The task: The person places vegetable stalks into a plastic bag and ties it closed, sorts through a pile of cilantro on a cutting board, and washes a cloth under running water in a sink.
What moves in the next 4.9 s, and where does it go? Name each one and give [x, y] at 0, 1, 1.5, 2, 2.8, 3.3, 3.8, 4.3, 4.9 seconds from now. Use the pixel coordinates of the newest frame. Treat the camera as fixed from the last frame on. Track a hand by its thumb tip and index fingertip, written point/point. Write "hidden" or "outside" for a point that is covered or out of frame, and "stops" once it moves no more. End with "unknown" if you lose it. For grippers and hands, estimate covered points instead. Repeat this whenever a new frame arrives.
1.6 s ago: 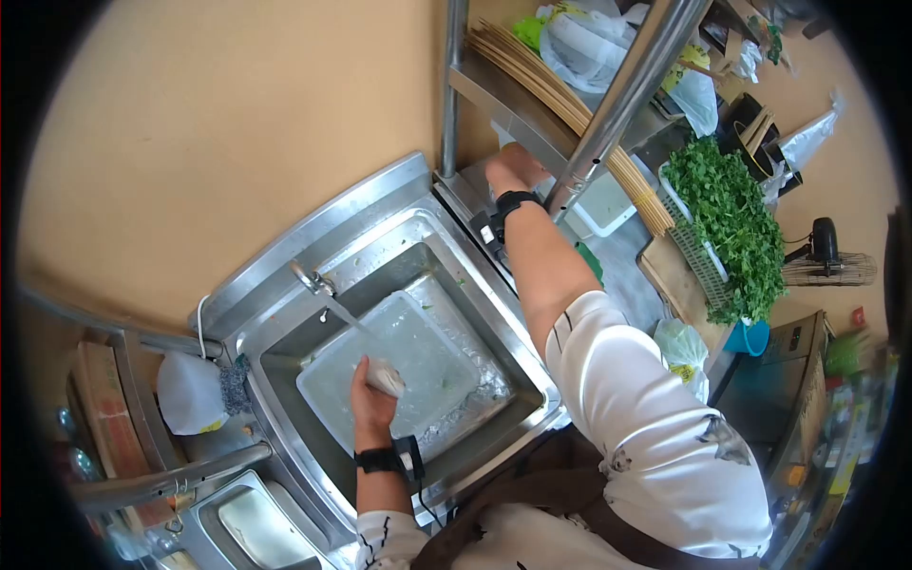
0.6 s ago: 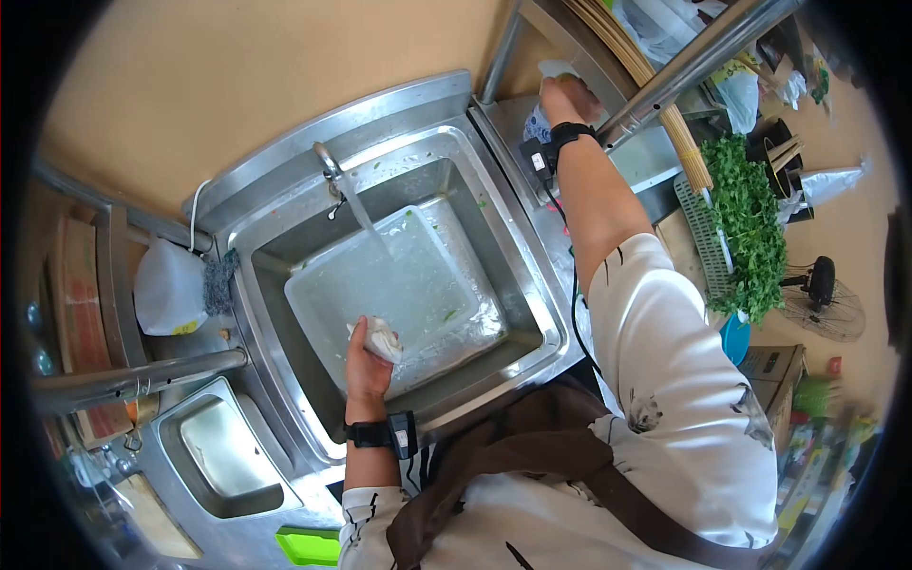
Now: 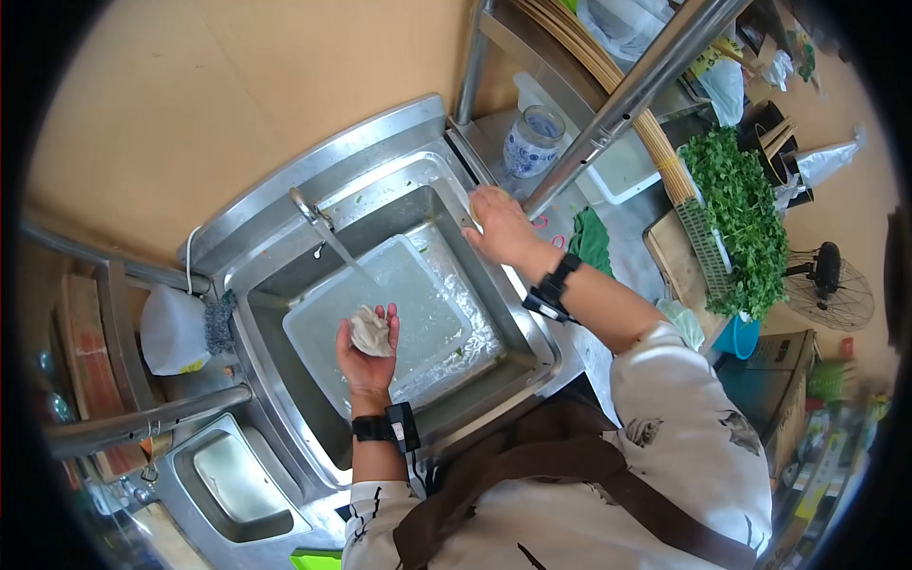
white cloth: [370, 331] [398, 292] [397, 277] [408, 274] [506, 149] [451, 189] [368, 298] [378, 286] [385, 284]
left hand: [342, 317]/[367, 303] [371, 300]/[387, 274] [359, 287]/[382, 257] [366, 276]/[396, 251] [477, 133]/[503, 125] [413, 176]/[437, 165] [356, 282]/[364, 274] [369, 284]/[382, 274] [378, 282]/[385, 272]
right hand: [476, 224]/[484, 193] [534, 106]/[522, 103] [595, 125]/[581, 116] [619, 143]/[602, 133] [539, 139]/[509, 147] [647, 169]/[627, 159] [372, 300]/[373, 265] [378, 266]/[369, 263] [378, 263]/[379, 259]

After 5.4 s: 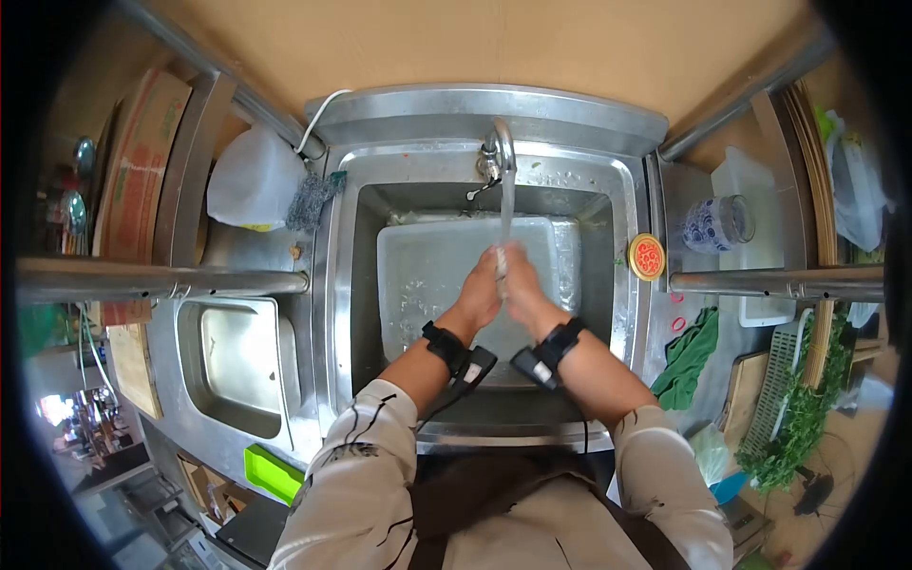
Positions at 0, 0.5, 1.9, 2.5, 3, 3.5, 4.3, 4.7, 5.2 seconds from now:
white cloth: [502, 266] [476, 295] [501, 298] [501, 299] [506, 289] [477, 305] [508, 306] [501, 302] [475, 292]
left hand: [493, 247]/[509, 239] [473, 267]/[482, 271] [487, 285]/[506, 272] [498, 286]/[500, 263] [493, 276]/[502, 258] [474, 266]/[509, 266] [521, 330]/[523, 317] [493, 297]/[489, 278] [484, 316]/[475, 280]
right hand: [507, 243]/[505, 242] [463, 206]/[463, 196] [496, 267]/[495, 246] [502, 274]/[511, 256] [505, 256]/[505, 241] [493, 277]/[494, 252] [515, 305]/[508, 293] [506, 299]/[508, 282] [501, 293]/[497, 268]

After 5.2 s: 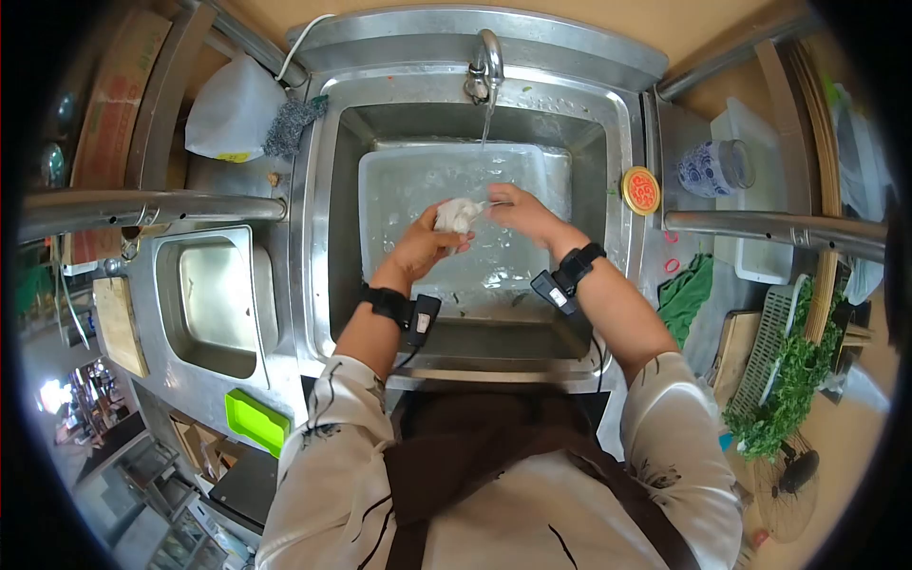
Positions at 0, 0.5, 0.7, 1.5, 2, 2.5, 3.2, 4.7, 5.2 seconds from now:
white cloth: [459, 215] [465, 207] [490, 157] [471, 129] [489, 164] [503, 167] [488, 158] [481, 128] [497, 125]
left hand: [468, 239]/[460, 203] [458, 189]/[465, 181] [475, 149]/[492, 140] [472, 118]/[492, 119] [514, 162]/[515, 147] [525, 212]/[514, 207] [486, 170]/[473, 142] [472, 121]/[498, 120] [491, 114]/[512, 113]
right hand: [487, 217]/[484, 191] [462, 190]/[460, 177] [490, 141]/[497, 130] [480, 123]/[476, 113] [500, 145]/[499, 125] [504, 185]/[488, 162] [499, 164]/[497, 149] [484, 126]/[492, 111] [500, 113]/[498, 107]

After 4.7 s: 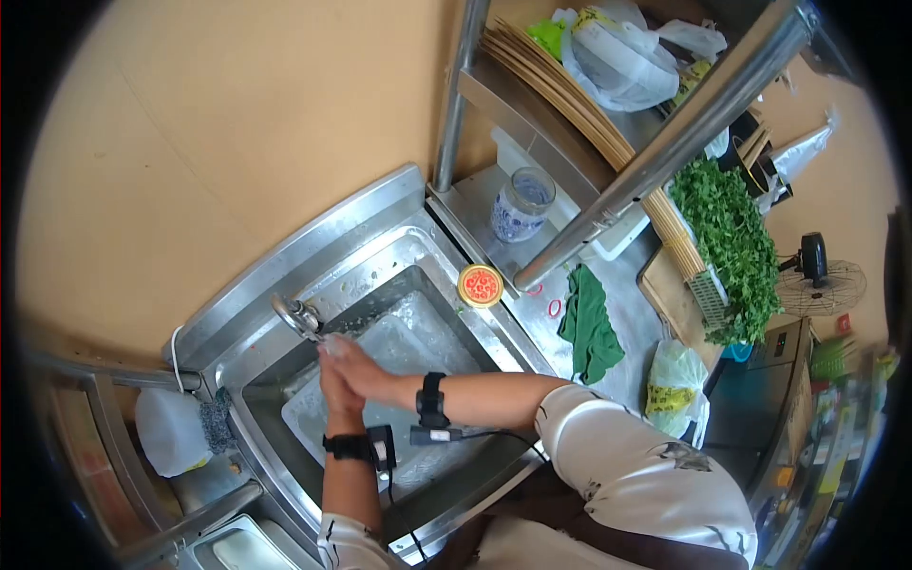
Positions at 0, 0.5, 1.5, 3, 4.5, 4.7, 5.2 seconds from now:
white cloth: [332, 349] [340, 340] [353, 370] [343, 343] [342, 357] [346, 353] [351, 332]
left hand: [322, 350]/[338, 334] [326, 340]/[340, 325] [391, 388]/[384, 379] [318, 362]/[321, 363] [329, 357]/[328, 343] [323, 353]/[330, 338] [343, 346]/[348, 334]
right hand: [332, 348]/[330, 327] [335, 328]/[333, 319] [361, 375]/[326, 379] [358, 313]/[354, 305] [355, 341]/[350, 319] [345, 342]/[340, 331] [353, 328]/[346, 327]

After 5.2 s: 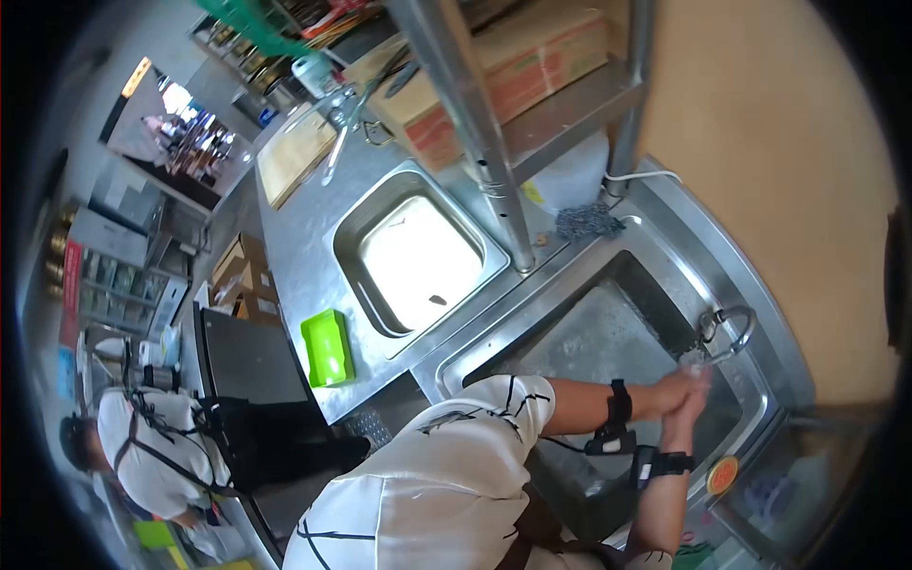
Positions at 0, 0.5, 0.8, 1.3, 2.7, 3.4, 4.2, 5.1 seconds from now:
white cloth: [693, 368] [674, 363] [673, 381] [675, 400] [681, 367] [673, 367] [685, 363] [682, 370]
left hand: [688, 367]/[692, 366] [684, 351]/[688, 363] [676, 404]/[679, 394] [670, 417]/[675, 408] [652, 328]/[652, 336] [670, 358]/[683, 365] [695, 370]/[700, 378] [666, 400]/[676, 389]
right hand: [695, 368]/[690, 356] [693, 370]/[684, 355] [683, 395]/[693, 370] [672, 400]/[679, 391] [714, 389]/[712, 381] [676, 365]/[682, 355] [677, 360]/[687, 346] [666, 392]/[673, 385]

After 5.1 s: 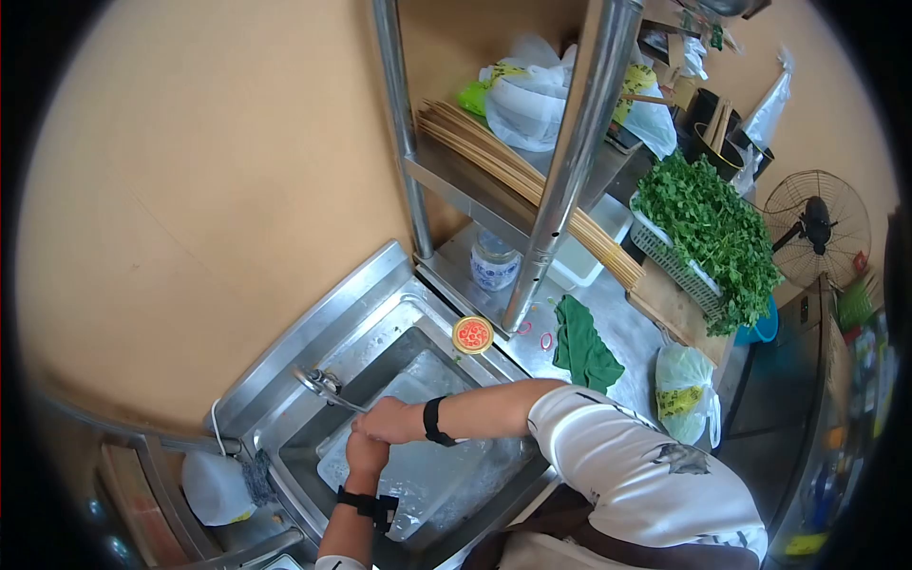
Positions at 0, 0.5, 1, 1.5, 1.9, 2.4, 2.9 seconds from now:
left hand: [387, 425]/[375, 418] [374, 416]/[358, 405] [330, 408]/[347, 409] [347, 405]/[350, 394] [362, 406]/[363, 398] [347, 412]/[359, 399] [348, 412]/[361, 397]
right hand: [376, 431]/[371, 423] [372, 404]/[368, 400] [359, 383]/[357, 383] [362, 397]/[360, 388] [362, 402]/[366, 389] [357, 415]/[356, 406] [341, 390]/[333, 378]

